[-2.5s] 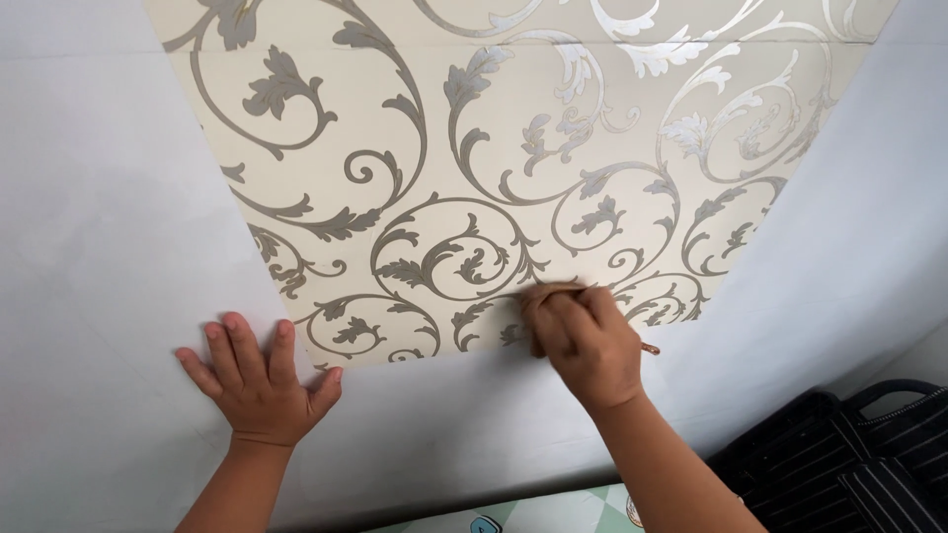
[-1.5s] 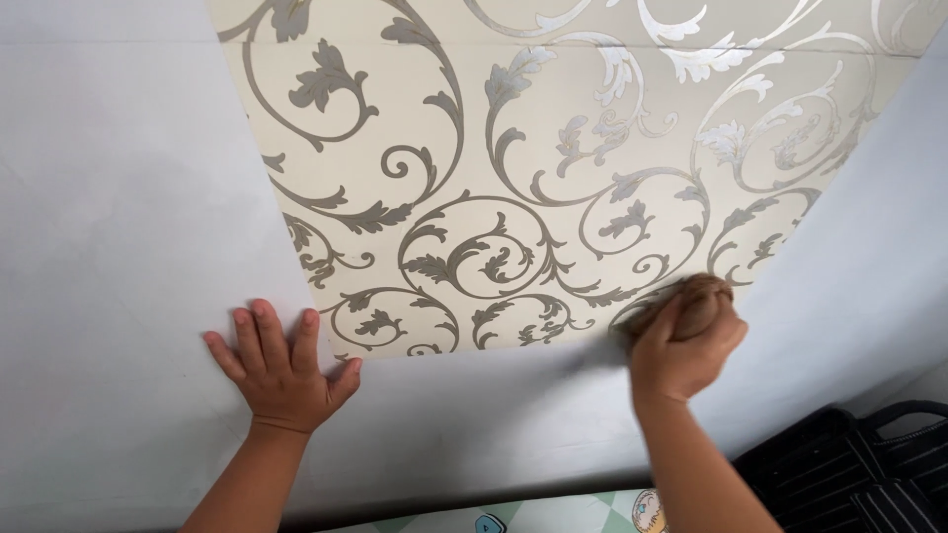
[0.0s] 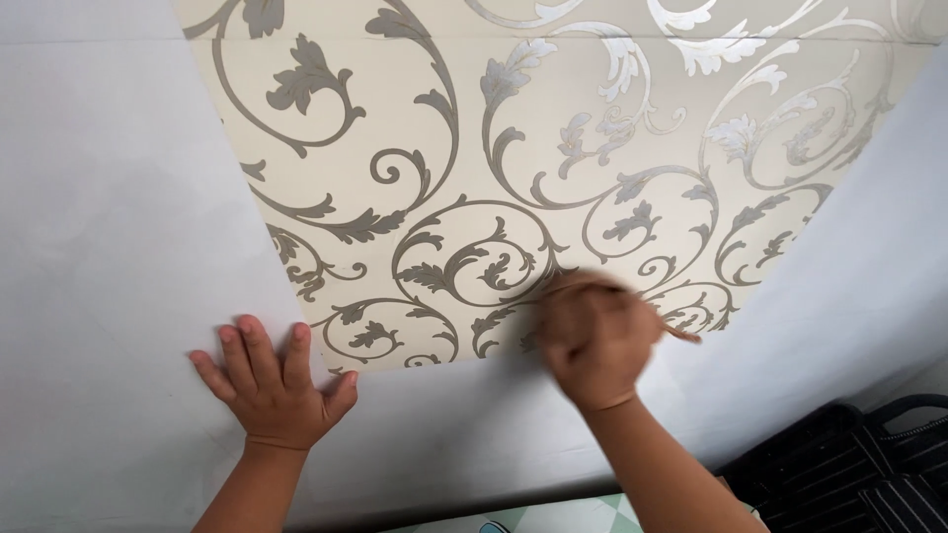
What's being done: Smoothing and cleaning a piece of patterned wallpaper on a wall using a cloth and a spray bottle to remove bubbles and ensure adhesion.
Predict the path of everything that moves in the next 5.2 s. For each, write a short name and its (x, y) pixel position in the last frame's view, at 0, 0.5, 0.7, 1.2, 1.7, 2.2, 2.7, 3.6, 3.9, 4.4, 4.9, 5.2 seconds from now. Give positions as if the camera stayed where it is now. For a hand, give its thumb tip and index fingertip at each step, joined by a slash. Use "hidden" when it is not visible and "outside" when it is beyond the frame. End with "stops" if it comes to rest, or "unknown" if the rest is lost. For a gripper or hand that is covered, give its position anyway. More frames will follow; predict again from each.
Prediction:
brown cloth: (585, 296) (725, 253) (696, 310) (508, 361) (536, 348) (526, 368) (504, 382) (546, 499) (564, 490) (530, 463) (498, 474) (586, 476)
left hand: (355, 378)/(297, 324) (355, 375)/(300, 326) (355, 374)/(299, 325) (355, 375)/(301, 325) (357, 377)/(305, 327) (355, 377)/(304, 330) (351, 383)/(297, 334) (547, 504)/(549, 456) (550, 461)/(552, 434) (467, 411)/(530, 411) (464, 402)/(518, 412) (491, 407)/(488, 435)
right hand: (558, 317)/(562, 317) (683, 287)/(667, 290) (694, 307)/(719, 312) (493, 363)/(469, 371) (524, 365)/(530, 351) (517, 382)/(518, 366) (513, 385)/(502, 387) (539, 445)/(543, 413) (536, 420)/(570, 444) (586, 424)/(566, 381) (569, 443)/(558, 429) (621, 408)/(593, 410)

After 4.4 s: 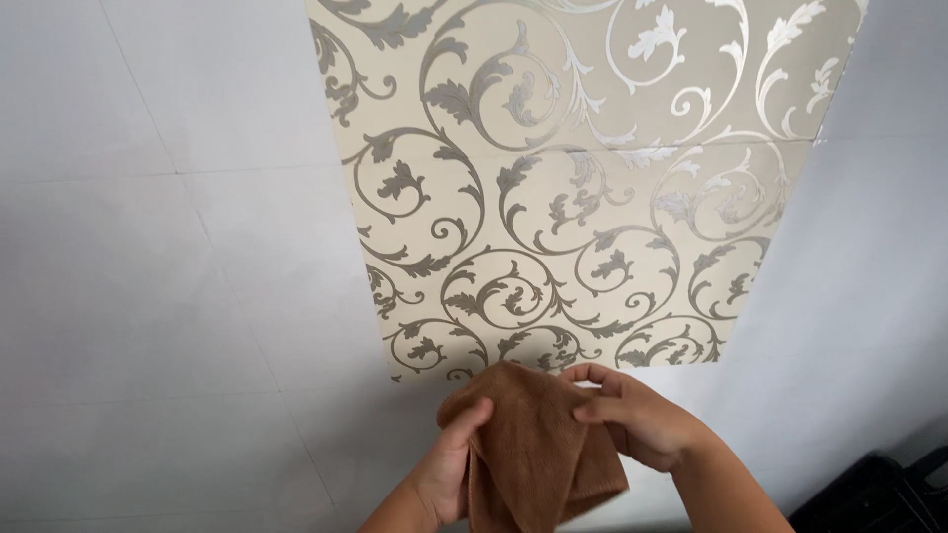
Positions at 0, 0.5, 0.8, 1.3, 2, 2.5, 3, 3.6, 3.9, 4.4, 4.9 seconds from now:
brown cloth: (533, 444) (507, 448) (584, 467) (556, 459) (546, 411) (534, 434) (539, 395) (552, 419) (542, 426) (519, 433) (513, 419)
left hand: (484, 397)/(536, 408) (484, 394)/(527, 410) (506, 405)/(504, 429) (543, 413)/(546, 432) (455, 358)/(481, 374) (435, 358)/(472, 382) (426, 355)/(419, 338) (436, 376)/(443, 357) (435, 379)/(443, 381) (397, 357)/(407, 363) (394, 344)/(407, 357)
right hand: (576, 414)/(564, 385) (560, 424)/(551, 410) (612, 411)/(591, 414) (577, 411)/(574, 428) (594, 407)/(577, 416) (627, 397)/(593, 374) (669, 395)/(688, 324) (672, 382)/(660, 371) (666, 408)/(656, 393) (671, 411)/(672, 395) (657, 375)/(657, 369)

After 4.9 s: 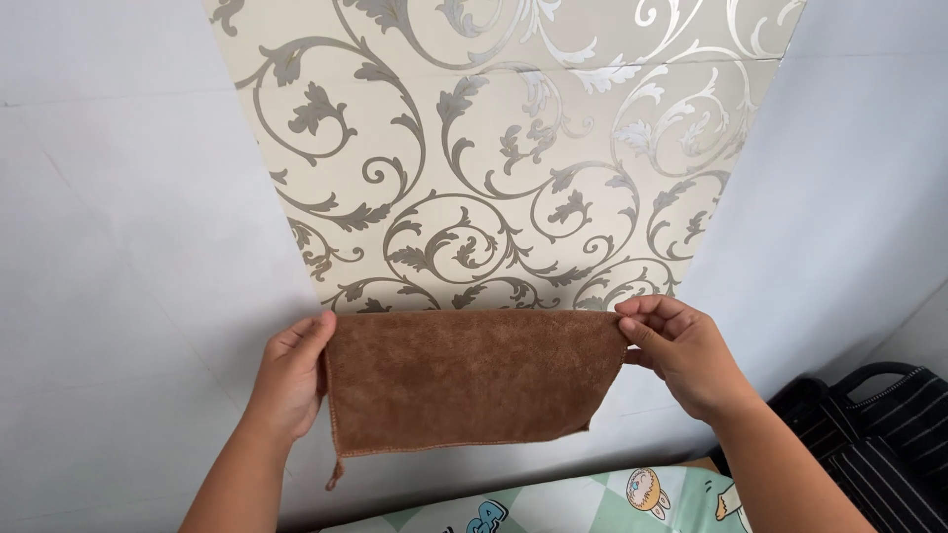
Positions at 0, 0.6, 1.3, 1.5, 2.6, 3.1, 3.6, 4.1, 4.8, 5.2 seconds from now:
brown cloth: (471, 379) (511, 419) (465, 489) (345, 461) (586, 383) (708, 344) (469, 362) (603, 365) (575, 389) (535, 361)
left hand: (335, 310)/(352, 323) (508, 383)/(507, 362) (457, 432)/(452, 431) (347, 412)/(324, 432) (572, 387)/(578, 369) (363, 372)/(366, 369) (314, 365)/(324, 370) (314, 366)/(322, 368) (336, 395)/(345, 401) (336, 392)/(346, 400)
right hand: (616, 323)/(616, 316) (531, 367)/(508, 348) (487, 397)/(497, 394) (525, 393)/(537, 390) (610, 399)/(585, 361) (614, 344)/(634, 334) (440, 378)/(451, 373) (591, 374)/(585, 382) (569, 374)/(594, 374) (521, 385)/(520, 376)

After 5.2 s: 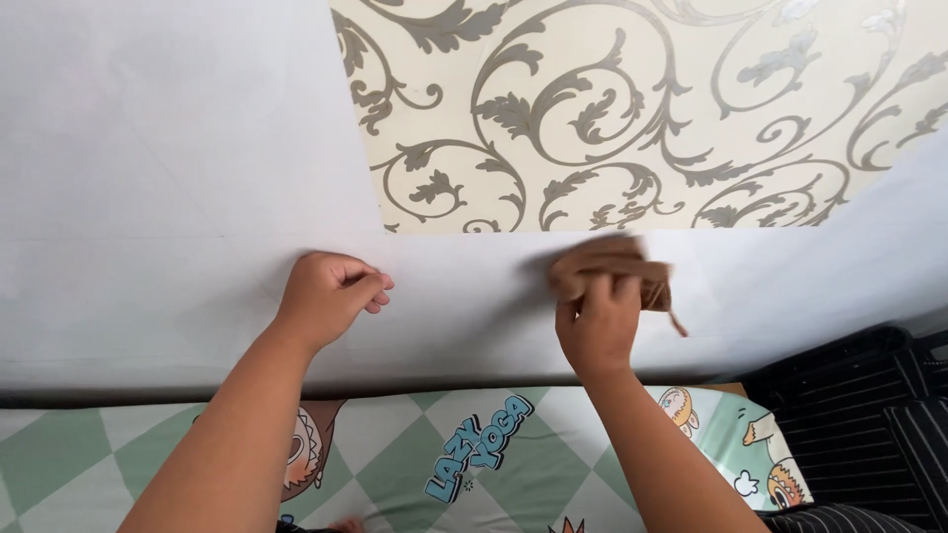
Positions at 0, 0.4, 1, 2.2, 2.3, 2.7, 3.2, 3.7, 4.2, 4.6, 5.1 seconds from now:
brown cloth: (610, 275) (552, 319) (525, 316) (494, 344) (477, 325) (453, 304) (648, 292) (597, 330) (625, 248) (434, 332) (549, 357)
left hand: (377, 283)/(388, 293) (377, 286)/(388, 295) (380, 287)/(388, 297) (377, 288)/(387, 297) (377, 288)/(387, 299) (377, 289)/(385, 301) (373, 288)/(383, 300) (370, 286)/(381, 297) (373, 284)/(381, 295) (382, 356)/(372, 359) (434, 354)/(396, 344)
right hand: (588, 299)/(590, 290) (549, 303)/(559, 296) (518, 328)/(509, 312) (501, 359)/(497, 359) (486, 342)/(475, 335) (478, 322)/(439, 309) (613, 306)/(640, 295) (593, 347)/(588, 347) (584, 250)/(592, 266) (428, 346)/(404, 335) (554, 383)/(539, 367)

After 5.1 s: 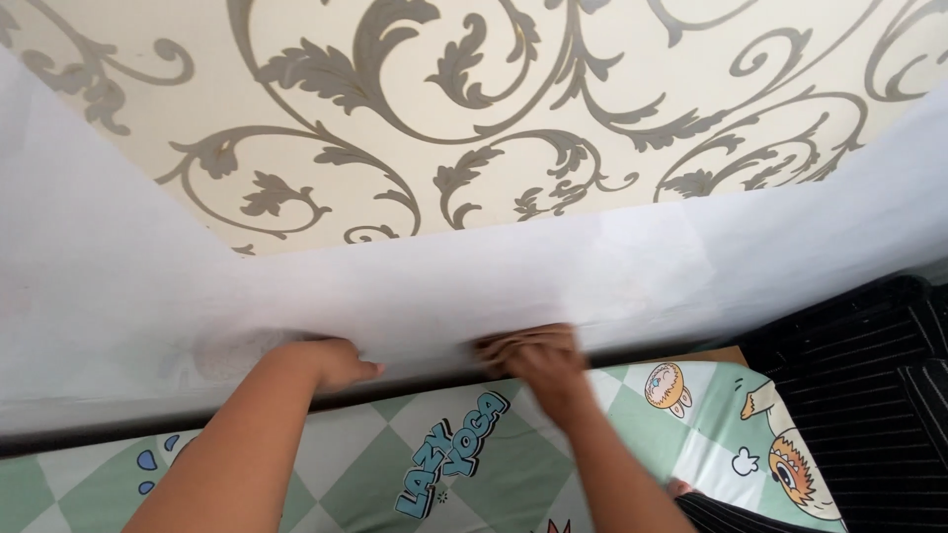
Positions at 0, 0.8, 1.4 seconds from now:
brown cloth: (526, 346) (410, 370) (597, 340)
left hand: (383, 368)/(346, 356) (340, 373)/(327, 357) (335, 381)/(329, 363)
right hand: (533, 373)/(515, 358) (391, 359)/(395, 358) (594, 348)/(611, 336)

